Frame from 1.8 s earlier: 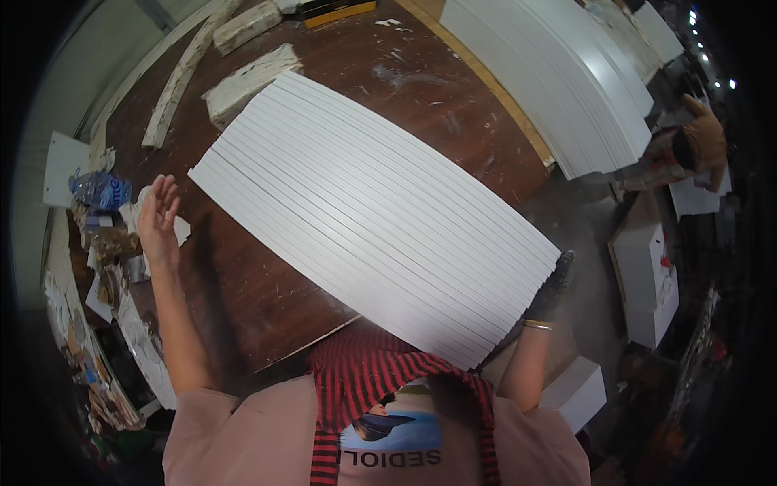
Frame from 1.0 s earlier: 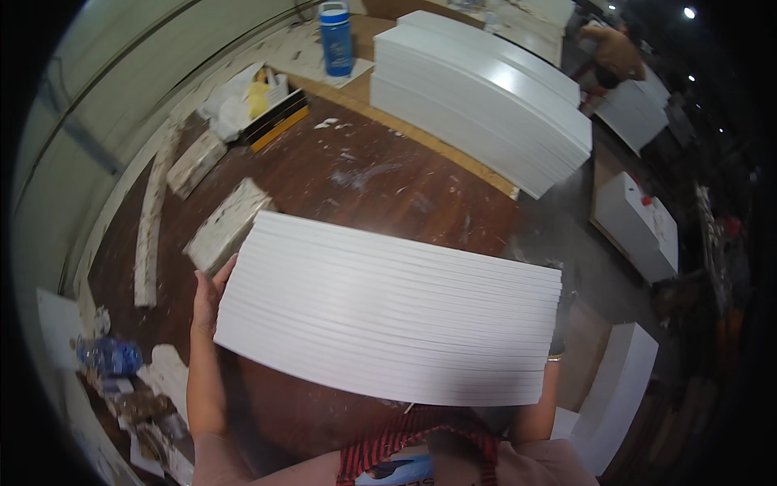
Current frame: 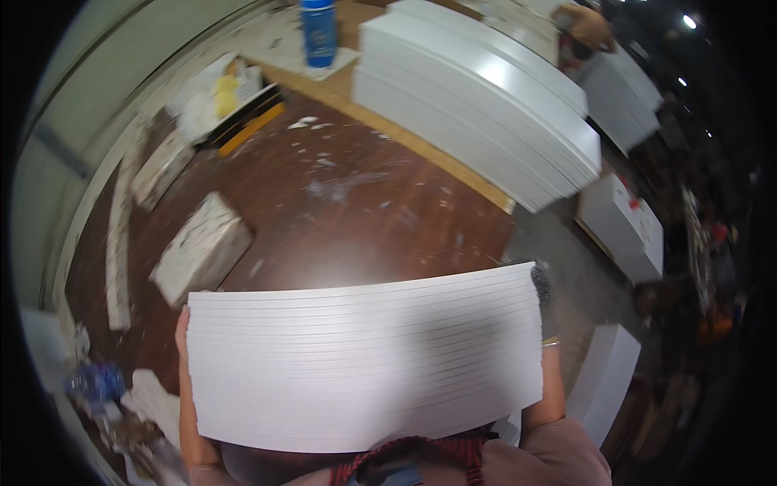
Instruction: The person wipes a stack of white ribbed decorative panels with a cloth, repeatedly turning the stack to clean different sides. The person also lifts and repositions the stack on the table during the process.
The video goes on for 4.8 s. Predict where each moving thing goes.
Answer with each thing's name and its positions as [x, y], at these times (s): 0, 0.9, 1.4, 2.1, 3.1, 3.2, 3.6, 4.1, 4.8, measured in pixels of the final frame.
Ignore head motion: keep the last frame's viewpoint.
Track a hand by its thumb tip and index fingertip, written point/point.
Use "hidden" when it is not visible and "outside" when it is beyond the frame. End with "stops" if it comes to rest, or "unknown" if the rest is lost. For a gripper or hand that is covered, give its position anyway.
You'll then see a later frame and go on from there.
stack of white ribbed panels: [364, 362] [268, 323] [274, 321] [256, 338] stops
off-white wiping cloth: [152, 403] [152, 403] [152, 403] [168, 456] [159, 354] [140, 389] [253, 311] [216, 475] [228, 482]
left hand: [183, 308]/[203, 301] [157, 415]/[174, 392] [167, 408]/[181, 391] [176, 452]/[164, 438] [179, 327]/[170, 315] [138, 377]/[127, 363] [304, 324]/[285, 295] [216, 476]/[199, 473] outside
right hand: [535, 278]/[520, 268] [344, 163]/[332, 168] [340, 172]/[335, 176] [349, 289]/[328, 238] unknown

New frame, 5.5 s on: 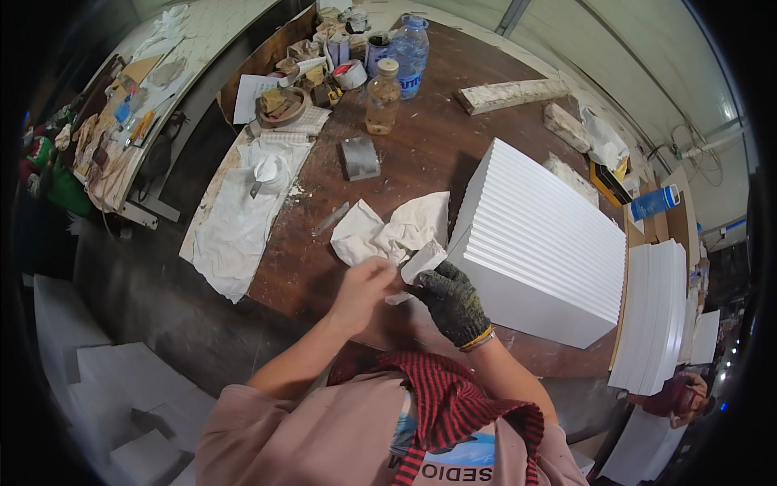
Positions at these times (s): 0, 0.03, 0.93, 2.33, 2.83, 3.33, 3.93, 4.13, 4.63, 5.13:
off-white wiping cloth: [391, 233] [391, 233] [391, 233] [391, 233] [391, 233] [391, 233] [391, 233] [391, 233] [379, 229] [365, 271]
small white applicator block: [422, 261] [422, 262] [325, 229] [286, 187] [287, 185] [288, 187] [319, 189] [396, 201] [523, 282] [480, 243]
left hand: [388, 267]/[393, 268] [385, 267]/[390, 269] [262, 199]/[266, 202] [253, 204]/[254, 202] [258, 198]/[256, 200] [263, 194]/[261, 196] [246, 190]/[245, 183] [337, 244]/[337, 223] [374, 245]/[384, 234] [373, 296]/[384, 291]
right hand: [419, 289]/[408, 274] [418, 290]/[408, 275] [328, 241]/[319, 226] [300, 184]/[290, 189] [303, 185]/[291, 186] [298, 192]/[289, 194] [334, 194]/[318, 194] [410, 217]/[399, 210] [517, 291]/[528, 285] [478, 257]/[494, 249]

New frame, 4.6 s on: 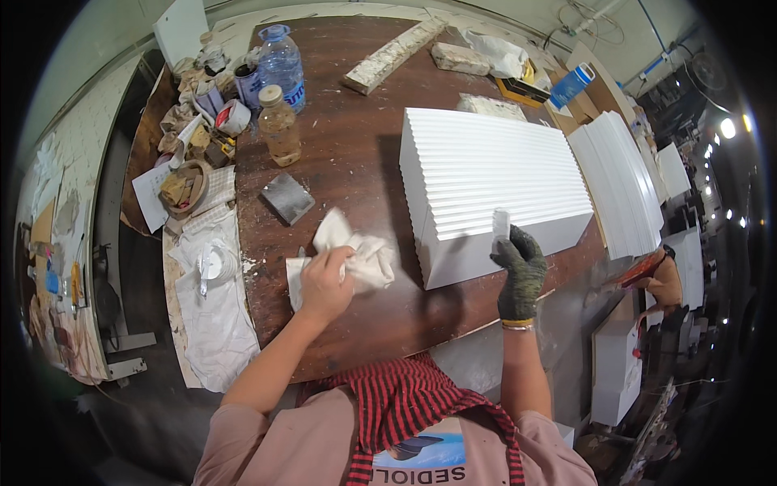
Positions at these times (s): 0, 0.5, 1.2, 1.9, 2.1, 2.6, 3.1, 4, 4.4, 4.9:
off-white wiping cloth: [346, 258] [360, 299] [392, 277] [429, 343] [406, 332] [392, 311] [396, 308] [414, 304] stops
small white applicator block: [500, 230] [444, 217] [476, 207] [491, 204] [487, 205] [449, 212] [425, 216] [585, 200] [470, 194] [535, 182]
left hand: [349, 272]/[352, 257] [374, 315]/[381, 305] [447, 310]/[427, 307] [484, 422]/[471, 401] [456, 371]/[422, 346] [419, 296]/[406, 290] [411, 293]/[400, 290] [386, 288]/[381, 287] stops
right hand: [499, 241]/[506, 230] [449, 229]/[459, 215] [474, 217]/[485, 202] [486, 216]/[499, 201] [485, 217]/[497, 210] [454, 221]/[463, 217] [426, 234]/[438, 222] [583, 205]/[592, 203] [474, 202]/[474, 193] [525, 184]/[528, 180]

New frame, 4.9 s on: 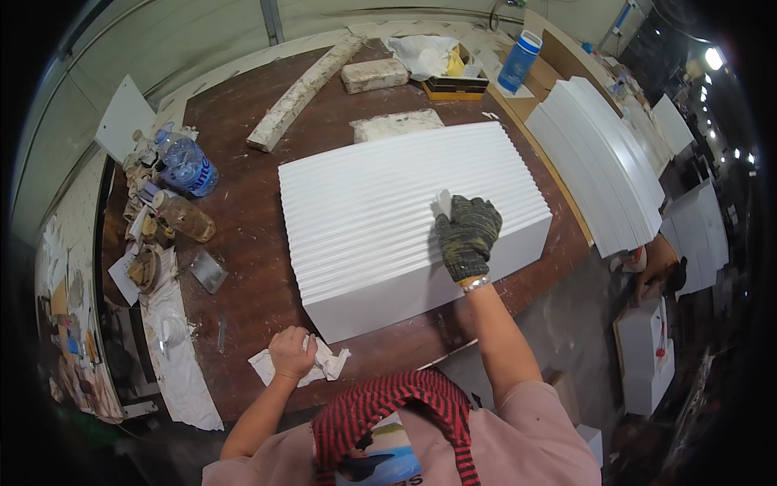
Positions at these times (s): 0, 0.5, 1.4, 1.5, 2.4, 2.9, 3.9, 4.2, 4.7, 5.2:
small white applicator block: [444, 204] [372, 215] [273, 224] [291, 214] [421, 160] [379, 149] [406, 145] [497, 119] [504, 122] [462, 123]
left hand: [312, 337]/[305, 338] [315, 339]/[308, 340] [318, 341]/[311, 344] [318, 342]/[310, 345] [316, 344]/[309, 345] [312, 348]/[304, 347] [303, 354]/[296, 349] [299, 357]/[291, 349] [296, 356]/[285, 349] [294, 360]/[284, 350]
right hand: [428, 212]/[434, 205] [377, 221]/[384, 219] [288, 236]/[291, 225] [305, 228]/[308, 220] [427, 166]/[433, 170] [376, 151]/[389, 160] [420, 148]/[427, 147] [497, 125]/[504, 123] [507, 125]/[511, 120] [464, 131]/[468, 123]

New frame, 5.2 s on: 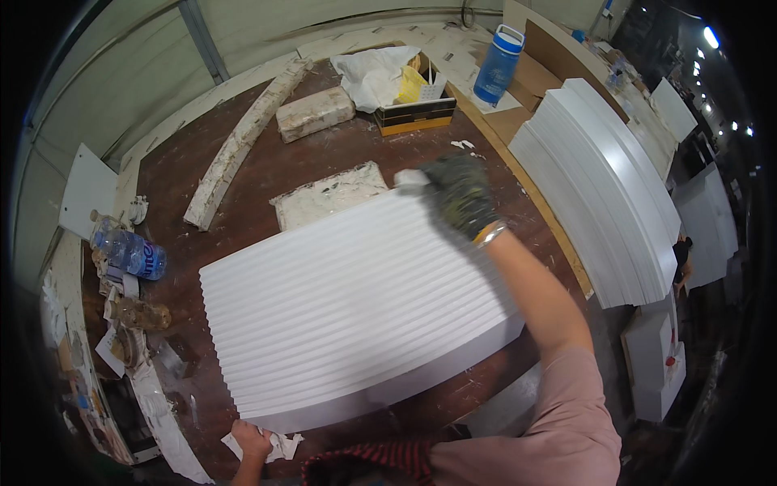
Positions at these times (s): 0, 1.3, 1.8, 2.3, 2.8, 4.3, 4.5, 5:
off-white wiping cloth: [265, 445] [265, 442] [269, 442] [265, 438] [265, 438] [260, 439] [208, 416] [418, 350]
small white applicator block: [410, 180] [506, 198] [537, 200] [522, 284] [495, 346] hidden hidden hidden
left hand: [267, 428]/[257, 420] [268, 419]/[255, 414] [272, 422]/[260, 418] [230, 357]/[232, 362] [239, 355]/[237, 357] [267, 433]/[264, 417] [203, 413]/[188, 393] [426, 353]/[440, 306]
right hand: [413, 191]/[419, 178] [509, 206]/[511, 191] [546, 214]/[546, 197] [523, 304]/[521, 279] [489, 366]/[489, 348] [360, 437]/[348, 419] [450, 408]/[456, 375] [489, 325]/[502, 278]

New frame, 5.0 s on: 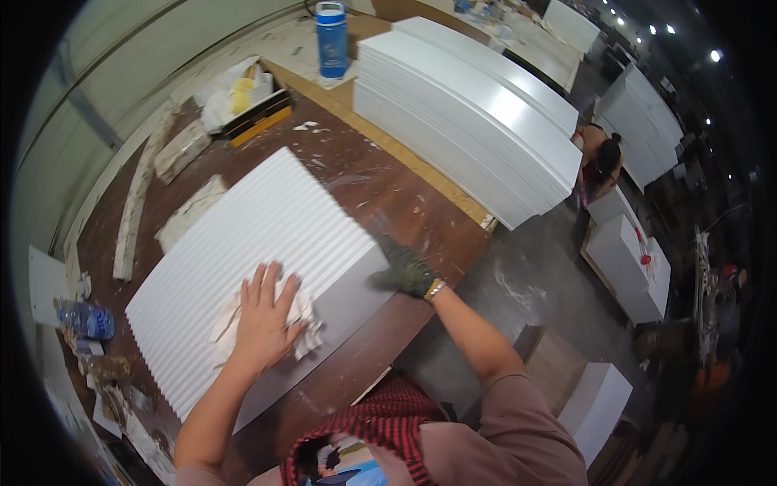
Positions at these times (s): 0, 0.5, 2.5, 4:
off-white wiping cloth: [270, 322] [273, 333] [276, 243] [191, 350]
left hand: [303, 326]/[294, 278] [265, 341]/[266, 294] [283, 262]/[302, 249] [203, 345]/[191, 326]
right hand: [368, 284]/[370, 235] [351, 296]/[354, 243] [365, 303]/[363, 247] [375, 296]/[375, 246]

